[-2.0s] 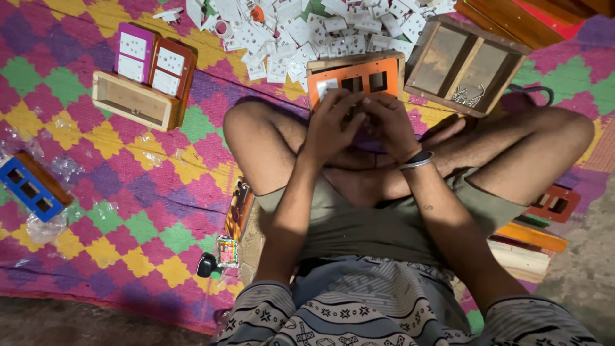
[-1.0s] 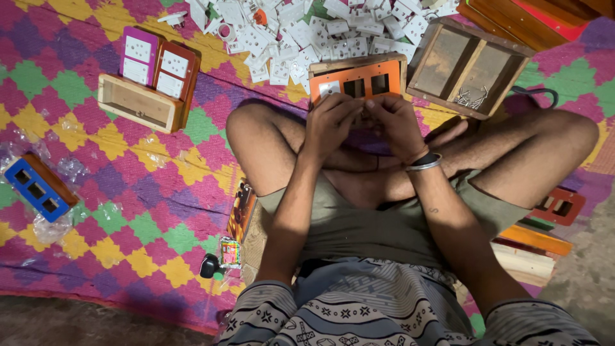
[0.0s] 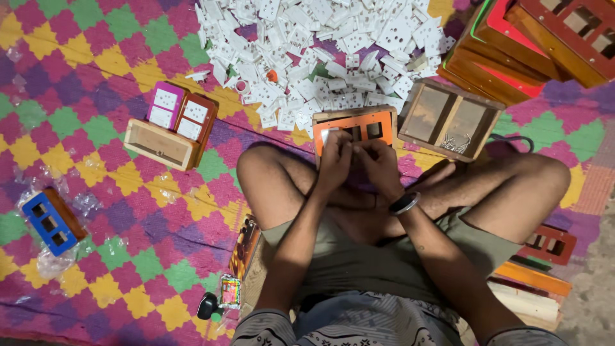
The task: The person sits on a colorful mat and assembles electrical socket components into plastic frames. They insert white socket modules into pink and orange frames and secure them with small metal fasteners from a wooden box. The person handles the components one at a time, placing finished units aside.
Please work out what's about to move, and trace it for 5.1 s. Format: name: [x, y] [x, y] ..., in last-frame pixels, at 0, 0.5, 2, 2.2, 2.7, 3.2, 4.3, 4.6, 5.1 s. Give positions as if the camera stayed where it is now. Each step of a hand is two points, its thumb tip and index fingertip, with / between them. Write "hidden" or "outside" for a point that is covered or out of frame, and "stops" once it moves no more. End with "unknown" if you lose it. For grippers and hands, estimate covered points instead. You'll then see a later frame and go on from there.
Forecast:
orange three-slot faceplate with white socket: [354, 132] [354, 132] [354, 132] [354, 132] [354, 133] [351, 135] [364, 130] stops
left hand: [349, 142]/[349, 137] [346, 139]/[348, 131] [338, 131]/[352, 129] [340, 131]/[351, 123] [326, 130]/[318, 116] [328, 141]/[310, 123] [339, 133]/[349, 124] [342, 133]/[349, 124] [348, 135]/[352, 122]
right hand: [356, 149]/[354, 147] [353, 153]/[348, 149] [386, 137]/[385, 140] [380, 140]/[379, 141] [387, 137]/[384, 137] [383, 135]/[385, 132] [394, 135]/[392, 134] [354, 159]/[356, 154] [353, 157]/[356, 154]

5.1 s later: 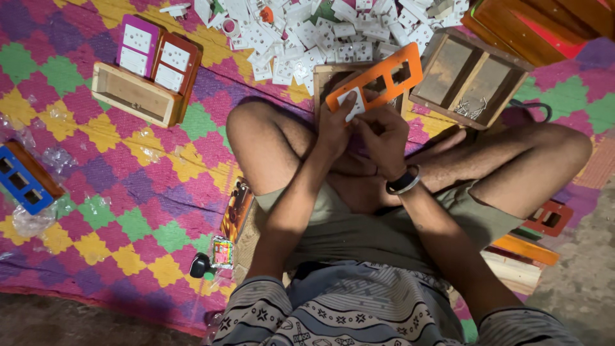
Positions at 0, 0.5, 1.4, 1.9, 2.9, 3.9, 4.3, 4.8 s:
orange three-slot faceplate with white socket: [376, 86] [377, 85] [365, 79] [345, 72] [383, 89] [390, 77] [411, 69] [308, 37]
left hand: [353, 94]/[358, 78] [343, 92]/[361, 90] [325, 89]/[341, 78] [312, 83]/[331, 77] [350, 96]/[363, 78] [351, 89]/[340, 61] [369, 107]/[387, 90] [297, 78]/[291, 63]
right hand: [357, 119]/[360, 116] [358, 120]/[367, 98] [358, 116]/[365, 94] [372, 115]/[369, 109] [363, 106]/[361, 101] [407, 81]/[398, 89] [425, 70]/[418, 82] [344, 123]/[337, 117]

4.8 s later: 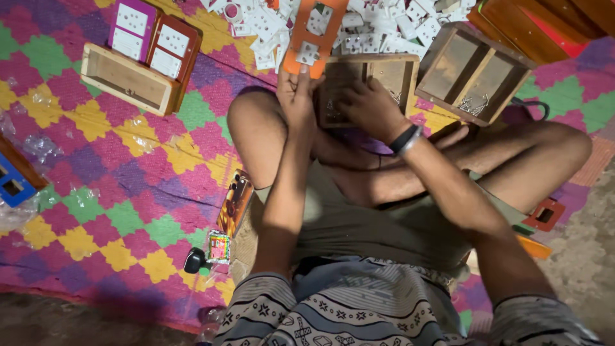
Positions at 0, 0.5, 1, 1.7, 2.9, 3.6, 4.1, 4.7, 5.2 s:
orange three-slot faceplate with white socket: [316, 24] [320, 20] [325, 19] [366, 29] [360, 29] [361, 29] [356, 27] [346, 30] [332, 29]
left hand: [304, 67]/[298, 51] [305, 65]/[296, 47] [309, 63]/[304, 48] [341, 71]/[340, 58] [338, 75]/[334, 61] [340, 75]/[336, 60] [337, 75]/[333, 62] [331, 77]/[327, 68] [320, 73]/[315, 59]
right hand: [350, 115]/[343, 109] [330, 121]/[327, 120] [340, 113]/[342, 112] [364, 71]/[360, 69] [354, 74]/[356, 67] [356, 71]/[359, 63] [345, 86]/[361, 62] [340, 96]/[345, 83] [344, 88]/[348, 86]

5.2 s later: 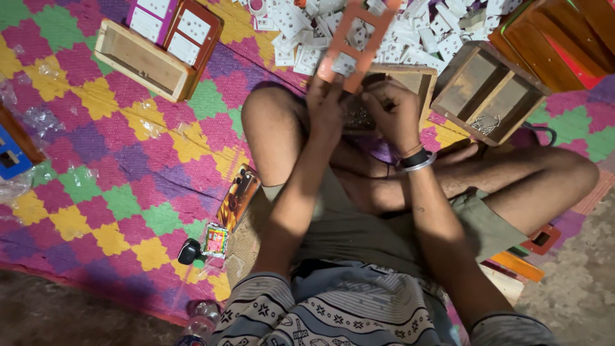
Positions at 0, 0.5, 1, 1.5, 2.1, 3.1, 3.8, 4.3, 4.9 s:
orange three-slot faceplate with white socket: [357, 37] [344, 31] [361, 31] [369, 34] [377, 37] [410, 52] [412, 53] [415, 57] [417, 59]
left hand: [340, 78]/[336, 64] [329, 72]/[326, 59] [340, 74]/[338, 60] [346, 74]/[346, 62] [351, 77]/[348, 60] [373, 90]/[373, 65] [373, 91]/[374, 68] [377, 93]/[379, 71] [379, 94]/[381, 73]
right hand: [363, 97]/[368, 95] [347, 115]/[349, 119] [354, 117]/[351, 114] [362, 118]/[356, 112] [369, 117]/[365, 108] [388, 80]/[388, 75] [387, 80]/[390, 77] [398, 75]/[402, 78] [396, 78]/[405, 84]

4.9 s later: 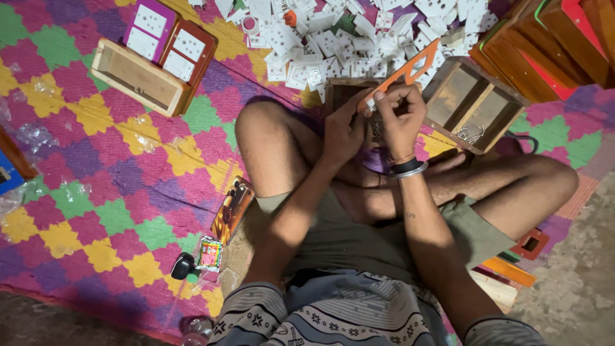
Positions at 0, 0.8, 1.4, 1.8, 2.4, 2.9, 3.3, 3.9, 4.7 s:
right hand: [382, 93]/[392, 98] [372, 99]/[380, 98] [371, 102]/[375, 104] [388, 93]/[389, 100] [369, 108]/[378, 101] [373, 104]/[378, 100] [373, 105]/[380, 95] [379, 107]/[382, 102] [380, 107]/[382, 101]

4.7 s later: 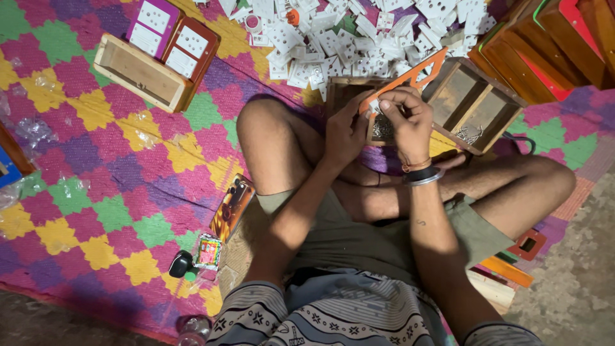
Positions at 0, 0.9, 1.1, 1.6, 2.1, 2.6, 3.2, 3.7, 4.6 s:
right hand: [382, 105]/[383, 99] [388, 97]/[395, 100] [394, 93]/[399, 100] [376, 106]/[382, 107] [392, 97]/[399, 101] [381, 102]/[387, 102] [387, 101]/[390, 104] [392, 99]/[394, 108] [391, 102]/[394, 109]

